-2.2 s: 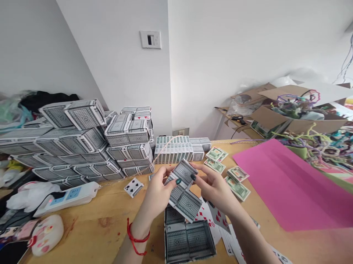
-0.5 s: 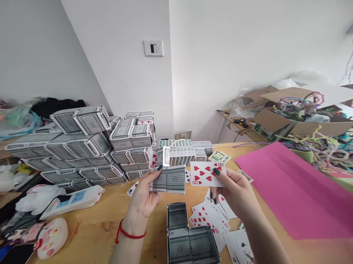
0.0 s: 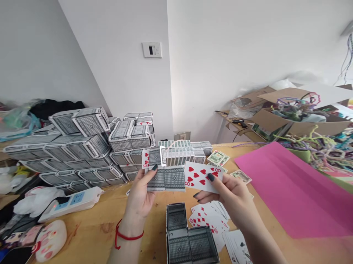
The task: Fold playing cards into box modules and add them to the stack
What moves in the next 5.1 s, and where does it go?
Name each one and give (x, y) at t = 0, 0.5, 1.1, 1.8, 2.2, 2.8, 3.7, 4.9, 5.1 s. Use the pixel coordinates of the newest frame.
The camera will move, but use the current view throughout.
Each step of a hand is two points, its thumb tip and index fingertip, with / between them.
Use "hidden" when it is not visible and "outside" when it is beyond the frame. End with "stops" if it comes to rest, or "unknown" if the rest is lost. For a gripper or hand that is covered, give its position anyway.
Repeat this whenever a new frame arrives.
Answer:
folded playing-card module: (163, 172) (160, 171) (162, 173) (163, 174) (162, 173) (166, 164) (170, 186) (172, 190) (172, 190)
eight of hearts card: (203, 177) (198, 183) (197, 184) (196, 185) (196, 184) (202, 172) (202, 173) (205, 179) (206, 177)
left hand: (157, 170)/(153, 161) (153, 167)/(145, 158) (157, 168)/(149, 161) (156, 168)/(148, 161) (155, 168)/(147, 161) (167, 178)/(165, 167) (169, 178)/(166, 165) (176, 180)/(175, 173) (176, 181)/(174, 177)
right hand: (210, 175)/(205, 186) (201, 180)/(198, 193) (198, 182)/(200, 199) (200, 183)/(202, 200) (198, 182)/(202, 198) (211, 174)/(201, 171) (208, 169)/(203, 169) (209, 174)/(209, 180) (209, 173)/(210, 180)

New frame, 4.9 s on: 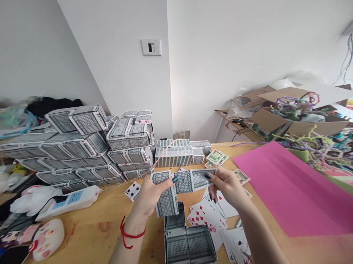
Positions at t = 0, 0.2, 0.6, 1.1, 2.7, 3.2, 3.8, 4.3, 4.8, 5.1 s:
eight of hearts card: (204, 178) (204, 177) (204, 178) (201, 178) (198, 181) (199, 182) (198, 182) (197, 183) (196, 182) hidden
left hand: (175, 179)/(173, 173) (174, 180)/(173, 176) (174, 181)/(173, 177) (175, 181)/(175, 178) (176, 180)/(175, 178) (178, 179)/(175, 178) (176, 180)/(173, 181) (177, 182)/(175, 181) (180, 181)/(178, 176) (182, 184)/(179, 176)
right hand: (208, 174)/(208, 179) (208, 173)/(209, 179) (209, 173)/(211, 179) (202, 175)/(205, 183) (197, 178)/(199, 186) (196, 176)/(199, 185) (197, 178)/(203, 190) (195, 180)/(201, 191) (195, 178)/(196, 187) (197, 175)/(196, 180)

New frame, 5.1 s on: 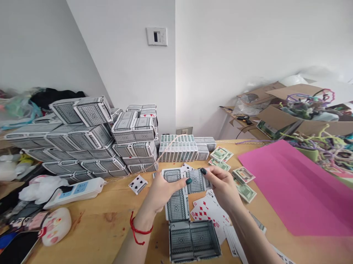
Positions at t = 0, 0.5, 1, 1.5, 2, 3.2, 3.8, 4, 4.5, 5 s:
folded playing-card module: (180, 189) (179, 189) (180, 190) (180, 187) (181, 179) (184, 188) (189, 177) (185, 169) (186, 163) (178, 168)
left hand: (188, 179)/(185, 171) (188, 179)/(186, 168) (190, 178)/(188, 169) (186, 175)/(185, 172) (185, 174)/(183, 181) (190, 177)/(190, 172) (187, 181)/(194, 177) (178, 176)/(183, 158) (172, 178)/(176, 154) (179, 170)/(180, 161)
right hand: (204, 171)/(203, 176) (204, 173)/(203, 180) (203, 172)/(203, 180) (205, 169)/(195, 169) (202, 175)/(201, 161) (204, 174)/(197, 175) (208, 171)/(199, 165) (208, 171)/(200, 162) (207, 170)/(201, 164) (200, 176)/(198, 179)

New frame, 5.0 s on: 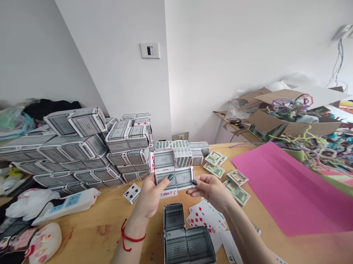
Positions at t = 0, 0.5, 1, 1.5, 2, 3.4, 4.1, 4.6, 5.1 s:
folded playing-card module: (172, 174) (172, 173) (171, 174) (171, 175) (168, 171) (158, 168) (161, 169) (163, 169) (169, 172)
seven of hearts card: hidden hidden hidden (207, 186) (204, 176) (182, 177) (182, 181) (182, 181) (182, 186)
left hand: (172, 176)/(173, 167) (173, 176)/(172, 166) (165, 170)/(164, 163) (167, 171)/(167, 168) (167, 178)/(164, 165) (154, 167)/(151, 160) (157, 167)/(155, 160) (159, 169)/(156, 162) (165, 171)/(162, 161)
right hand: (193, 181)/(191, 184) (192, 176)/(185, 176) (208, 208)/(207, 182) (211, 193)/(211, 184) (208, 172)/(213, 182) (189, 178)/(184, 186) (187, 181)/(191, 193) (187, 181)/(191, 195) (184, 185)/(189, 196)

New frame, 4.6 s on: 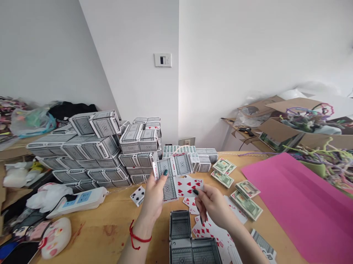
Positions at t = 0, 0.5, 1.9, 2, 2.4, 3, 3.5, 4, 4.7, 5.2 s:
folded playing-card module: (171, 173) (178, 176) (186, 174) (186, 174) (185, 174) (184, 174) (185, 174) (184, 174) (186, 174) (187, 175)
seven of hearts card: (190, 187) (190, 192) (198, 186) stops
left hand: (168, 172)/(165, 165) (173, 175)/(171, 165) (176, 190)/(181, 178) (175, 188)/(181, 178) (176, 190)/(185, 181) (173, 189)/(182, 181) (172, 189)/(181, 181) (175, 189)/(183, 182) (181, 192)/(187, 182) (184, 193)/(190, 181)

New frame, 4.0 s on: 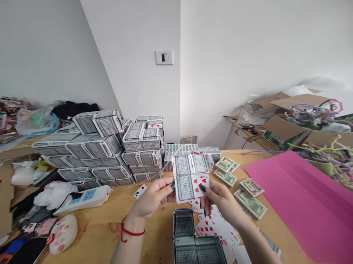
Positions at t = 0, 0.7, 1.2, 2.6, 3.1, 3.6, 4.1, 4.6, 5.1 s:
folded playing-card module: (188, 172) (190, 173) (191, 173) (199, 171) (200, 171) (202, 176) (199, 172) (196, 172) (191, 186)
seven of hearts card: (200, 186) (201, 185) (202, 185) (204, 183) (204, 183) (209, 190) (204, 185) (207, 181) hidden
left hand: (179, 188)/(187, 181) (185, 191)/(190, 180) (188, 191)/(194, 180) (195, 191)/(200, 194) (195, 192)/(201, 195) (200, 191)/(207, 187) (195, 188)/(199, 186) (208, 204)/(210, 203) (194, 193)/(194, 180)
right hand: (202, 185)/(206, 197) (203, 185)/(206, 195) (200, 186)/(205, 198) (208, 196)/(205, 177) (209, 193)/(201, 178) (207, 182)/(209, 189) (207, 188)/(208, 193) (211, 180)/(209, 186) (204, 190)/(202, 181)

